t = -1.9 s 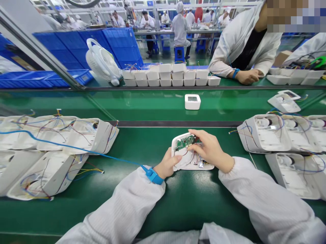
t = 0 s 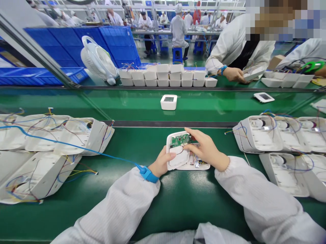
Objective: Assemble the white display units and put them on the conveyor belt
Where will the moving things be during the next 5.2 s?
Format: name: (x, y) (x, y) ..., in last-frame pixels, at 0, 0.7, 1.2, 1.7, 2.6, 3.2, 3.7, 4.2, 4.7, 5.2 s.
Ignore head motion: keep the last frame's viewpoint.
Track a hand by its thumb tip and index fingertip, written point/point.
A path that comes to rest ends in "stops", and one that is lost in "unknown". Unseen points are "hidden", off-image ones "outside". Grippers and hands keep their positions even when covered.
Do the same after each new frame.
white front panel with display: (180, 146) (182, 142) (185, 138) (177, 142) (178, 142) (180, 143) (181, 142) (180, 142) (181, 143) (185, 147)
left hand: (178, 154)/(185, 145) (162, 138)/(178, 138) (189, 156)/(182, 131) (181, 160)/(178, 133) (181, 159)/(179, 133) (183, 160)/(182, 134) (181, 158)/(182, 132) (182, 158)/(181, 133) (183, 160)/(182, 133) (191, 165)/(183, 134)
right hand: (184, 146)/(183, 129) (188, 141)/(191, 134) (184, 148)/(180, 146) (191, 150)/(189, 150) (184, 146)/(183, 147) (183, 148)/(184, 149) (183, 148)/(185, 150) (192, 158)/(189, 160) (189, 154)/(187, 155) (191, 149)/(189, 151)

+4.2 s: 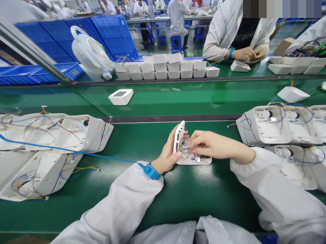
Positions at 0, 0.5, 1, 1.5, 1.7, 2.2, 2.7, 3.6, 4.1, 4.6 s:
white front panel with display: (179, 138) (180, 138) (185, 143) (193, 152) (193, 153) (191, 152) (191, 153) (169, 149) (165, 154) (168, 145)
white base housing with wires: (194, 155) (194, 155) (194, 155) (194, 155) (194, 155) (191, 159) (191, 159) (170, 137) (167, 142) (167, 133)
left hand: (181, 155)/(180, 127) (182, 156)/(182, 128) (191, 161)/(183, 129) (193, 168)/(201, 142) (194, 174)/(201, 144) (198, 174)/(196, 139) (196, 176)/(196, 140) (180, 140)/(181, 130) (186, 146)/(185, 139) (176, 136)/(180, 132)
right hand: (192, 153)/(189, 155) (189, 149)/(187, 151) (191, 144)/(190, 146) (197, 144)/(193, 147) (193, 129)/(190, 128) (188, 128)/(185, 131) (187, 127)/(184, 129) (193, 129)/(189, 123) (192, 132)/(190, 129) (189, 130)/(187, 126)

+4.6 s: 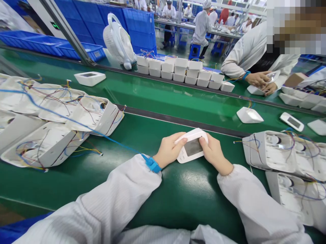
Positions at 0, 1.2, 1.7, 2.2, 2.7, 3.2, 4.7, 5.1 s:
white front panel with display: (192, 148) (189, 149) (191, 137) (196, 104) (149, 86) stops
white base housing with wires: (193, 136) (188, 141) (191, 127) (197, 110) (151, 92) stops
white base housing with wires: (250, 116) (250, 116) (250, 116) (250, 116) (219, 104) (187, 157) (192, 167) (192, 168)
left hand: (187, 140)/(190, 137) (193, 151)/(183, 134) (190, 144)/(181, 122) (192, 150)/(196, 149) (192, 150)/(196, 149) (189, 148)/(193, 139) (188, 151)/(194, 152) (188, 152)/(194, 152)
right hand: (201, 137)/(197, 132) (194, 149)/(193, 139) (202, 136)/(202, 127) (207, 119)/(210, 111) (215, 112)/(216, 111) (202, 127)/(201, 132) (193, 132)/(194, 135) (194, 131)/(194, 135)

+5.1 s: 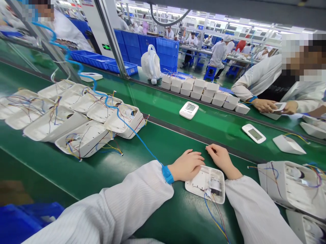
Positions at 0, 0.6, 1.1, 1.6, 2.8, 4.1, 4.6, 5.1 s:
white front panel with display: (254, 134) (254, 134) (245, 128) (221, 131) (199, 158) (201, 162) (200, 162) (204, 163)
left hand: (200, 167)/(206, 169) (200, 167)/(205, 168) (203, 167)/(205, 166) (202, 156)/(204, 153) (200, 162)/(205, 149) (206, 171)/(207, 164) (204, 172)/(207, 165) (204, 173)/(208, 166)
right hand: (207, 147)/(206, 152) (214, 142)/(212, 143) (232, 134)/(234, 134) (230, 136)/(231, 131) (211, 160)/(204, 159) (206, 160)/(208, 165) (207, 158)/(212, 155) (208, 162)/(209, 148)

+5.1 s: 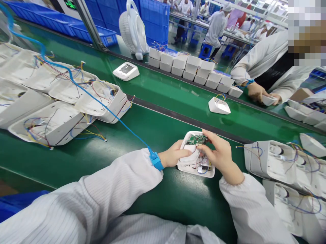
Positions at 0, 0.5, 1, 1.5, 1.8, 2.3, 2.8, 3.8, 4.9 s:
white front panel with display: (194, 145) (202, 136) (194, 136) (192, 139) (190, 138) (189, 136) (192, 137) (194, 138) (195, 143)
left hand: (195, 155)/(199, 149) (187, 132)/(194, 128) (195, 153)/(196, 126) (194, 157)/(196, 128) (192, 155)/(195, 129) (191, 153)/(194, 128) (193, 154)/(198, 129) (195, 155)/(200, 129) (199, 161)/(201, 131)
right hand: (198, 145)/(200, 131) (204, 145)/(198, 147) (208, 135)/(207, 131) (196, 152)/(194, 153) (192, 146)/(194, 149) (193, 144)/(191, 146) (194, 145)/(191, 148) (200, 146)/(201, 145) (196, 150)/(192, 151)

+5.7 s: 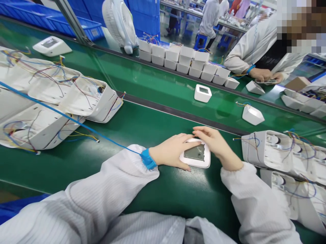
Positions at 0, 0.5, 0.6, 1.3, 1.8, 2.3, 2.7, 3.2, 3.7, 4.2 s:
white base housing with wires: (196, 159) (196, 159) (197, 159) (190, 132) (190, 135) (189, 130) (190, 128) (187, 119) (185, 131) (198, 126)
white front panel with display: (195, 152) (196, 152) (196, 153) (191, 144) (192, 148) (192, 143) (192, 141) (189, 131) (188, 139) (199, 122)
left hand: (191, 173)/(202, 143) (193, 173)/(203, 140) (193, 173)/(203, 140) (189, 135)/(190, 134) (192, 141)/(191, 140) (189, 135)/(190, 133) (189, 133)/(192, 132) (186, 130)/(180, 112) (191, 139)/(182, 124) (190, 138)/(183, 115)
right hand: (197, 132)/(194, 129) (192, 133)/(190, 131) (193, 132)/(191, 130) (203, 129)/(197, 124) (201, 131)/(197, 129) (202, 130)/(199, 122) (200, 130)/(196, 127) (195, 135)/(197, 128) (191, 138)/(191, 129) (207, 124)/(207, 125)

